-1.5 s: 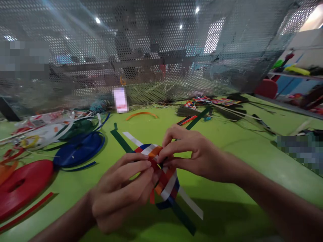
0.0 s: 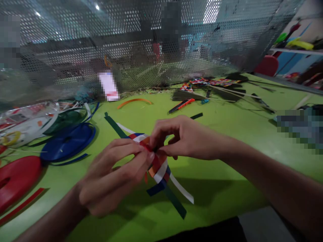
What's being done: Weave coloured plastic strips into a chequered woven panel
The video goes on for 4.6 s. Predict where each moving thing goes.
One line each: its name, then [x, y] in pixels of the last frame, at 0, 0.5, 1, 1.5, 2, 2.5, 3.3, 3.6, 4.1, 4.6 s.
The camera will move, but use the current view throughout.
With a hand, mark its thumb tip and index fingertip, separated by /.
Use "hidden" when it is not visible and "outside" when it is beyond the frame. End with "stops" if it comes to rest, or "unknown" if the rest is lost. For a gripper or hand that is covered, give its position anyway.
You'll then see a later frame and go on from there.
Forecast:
multicoloured woven strip panel: [154, 161] [145, 155] [146, 143] [147, 134] [147, 135] [142, 133] [140, 130] [139, 128] stops
left hand: [143, 161]/[154, 163] [134, 156]/[148, 151] [132, 146]/[140, 140] [142, 139]/[140, 137] [147, 137]/[144, 136] [142, 135]/[140, 132] [137, 132]/[133, 130] [137, 130]/[134, 128] [134, 130]/[130, 130] [135, 131]/[131, 129]
right hand: [163, 151]/[154, 150] [157, 150]/[153, 158] [159, 136]/[148, 130] [153, 140]/[147, 140] [151, 139]/[148, 139] [153, 139]/[150, 133] [163, 132]/[155, 125] [162, 132]/[158, 128] [161, 130]/[162, 133] [161, 130]/[163, 135]

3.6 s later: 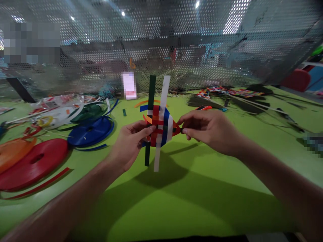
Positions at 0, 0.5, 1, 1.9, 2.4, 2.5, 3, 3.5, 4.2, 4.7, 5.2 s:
multicoloured woven strip panel: [161, 126] [159, 124] [160, 124] [161, 123] [159, 123] [157, 126] [156, 127] [161, 129] [171, 136] [175, 138] [176, 141]
left hand: [159, 127]/[156, 125] [156, 126]/[153, 126] [157, 127]/[154, 125] [155, 124]/[153, 125] [157, 125]/[155, 123] [159, 128]/[155, 126] [157, 127]/[154, 127] [160, 129]/[160, 129] [168, 137]/[168, 136] [169, 137]/[165, 136] [170, 138]/[169, 139]
right hand: [183, 132]/[179, 128] [181, 131]/[180, 134] [181, 131]/[182, 135] [181, 124]/[182, 125] [181, 126]/[179, 126] [181, 127]/[177, 130] [178, 129]/[175, 130] [173, 133]/[171, 126] [168, 137]/[169, 137] [170, 139]/[175, 140] [170, 141]/[175, 141]

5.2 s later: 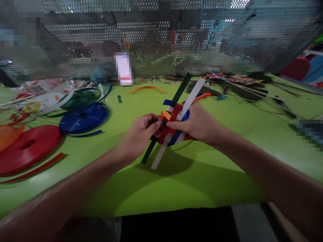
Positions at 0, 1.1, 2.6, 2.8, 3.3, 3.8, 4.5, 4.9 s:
left hand: [167, 122]/[165, 124] [170, 122]/[165, 124] [172, 126]/[169, 126] [172, 125]/[169, 126] [171, 125]/[169, 127] [172, 125]/[168, 125] [170, 129]/[168, 128] [172, 130]/[167, 129]
right hand: [166, 125]/[171, 125] [167, 124]/[172, 125] [170, 126]/[172, 127] [170, 127]/[172, 127] [172, 129]/[177, 130] [173, 126]/[178, 126] [170, 130]/[175, 126] [177, 129]/[178, 131]

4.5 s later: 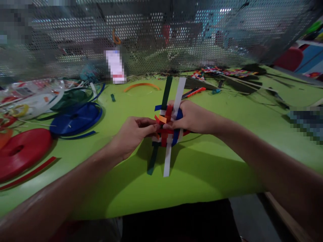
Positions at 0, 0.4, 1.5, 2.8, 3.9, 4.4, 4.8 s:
multicoloured woven strip panel: [168, 126] [168, 126] [157, 113] [165, 141] [163, 138] [173, 101] [164, 120]
left hand: [164, 126]/[162, 126] [166, 127]/[160, 127] [139, 108]/[136, 104] [161, 143]/[167, 141] [148, 119]/[161, 116] [130, 102]/[140, 99] [158, 137]/[168, 128]
right hand: [164, 128]/[169, 123] [170, 126]/[172, 128] [167, 109]/[164, 112] [173, 142]/[163, 129] [176, 146]/[169, 128] [177, 109]/[174, 111] [173, 124]/[172, 128]

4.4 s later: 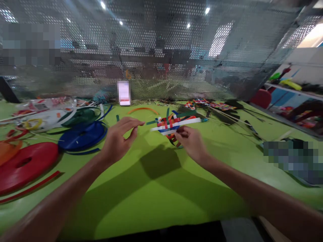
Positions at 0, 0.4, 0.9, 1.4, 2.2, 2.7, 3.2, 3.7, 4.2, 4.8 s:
multicoloured woven strip panel: [171, 128] [163, 143] [164, 145] [165, 144] [162, 139] [153, 137] [151, 141] [154, 146] [153, 149] [155, 153]
left hand: [139, 128]/[146, 126] [156, 158]/[165, 150] [160, 158]/[166, 152] [160, 151]/[165, 150] [158, 145]/[160, 146] [154, 133]/[150, 138] [153, 138]/[155, 138] [152, 139]/[155, 140] [151, 142]/[151, 145] [153, 144]/[154, 144]
right hand: [173, 134]/[172, 136] [170, 147]/[169, 150] [176, 152]/[170, 149] [173, 155]/[168, 151] [169, 145]/[166, 147] [161, 131]/[162, 135] [157, 133]/[161, 137] [157, 136]/[160, 139] [156, 139]/[159, 142] [157, 142]/[157, 146]

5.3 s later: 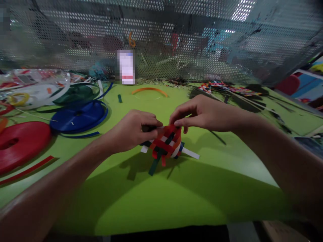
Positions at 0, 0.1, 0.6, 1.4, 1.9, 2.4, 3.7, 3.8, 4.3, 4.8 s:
multicoloured woven strip panel: [166, 141] [165, 139] [169, 135] [176, 133] stops
left hand: [160, 130]/[162, 133] [158, 129]/[159, 133] [161, 126]/[163, 127] [165, 143]/[171, 139] [163, 139]/[171, 138] [163, 138]/[172, 138] [167, 142]/[171, 138] [166, 143]/[171, 139] [166, 144]/[172, 139] [166, 142]/[171, 141]
right hand: [175, 126]/[171, 128] [181, 122]/[172, 120] [180, 137]/[173, 132] [192, 145]/[179, 141] [186, 137]/[177, 138] [187, 138]/[184, 138] [185, 140]/[178, 138] [186, 139]/[179, 139] [190, 137]/[183, 134] [187, 136]/[183, 136]

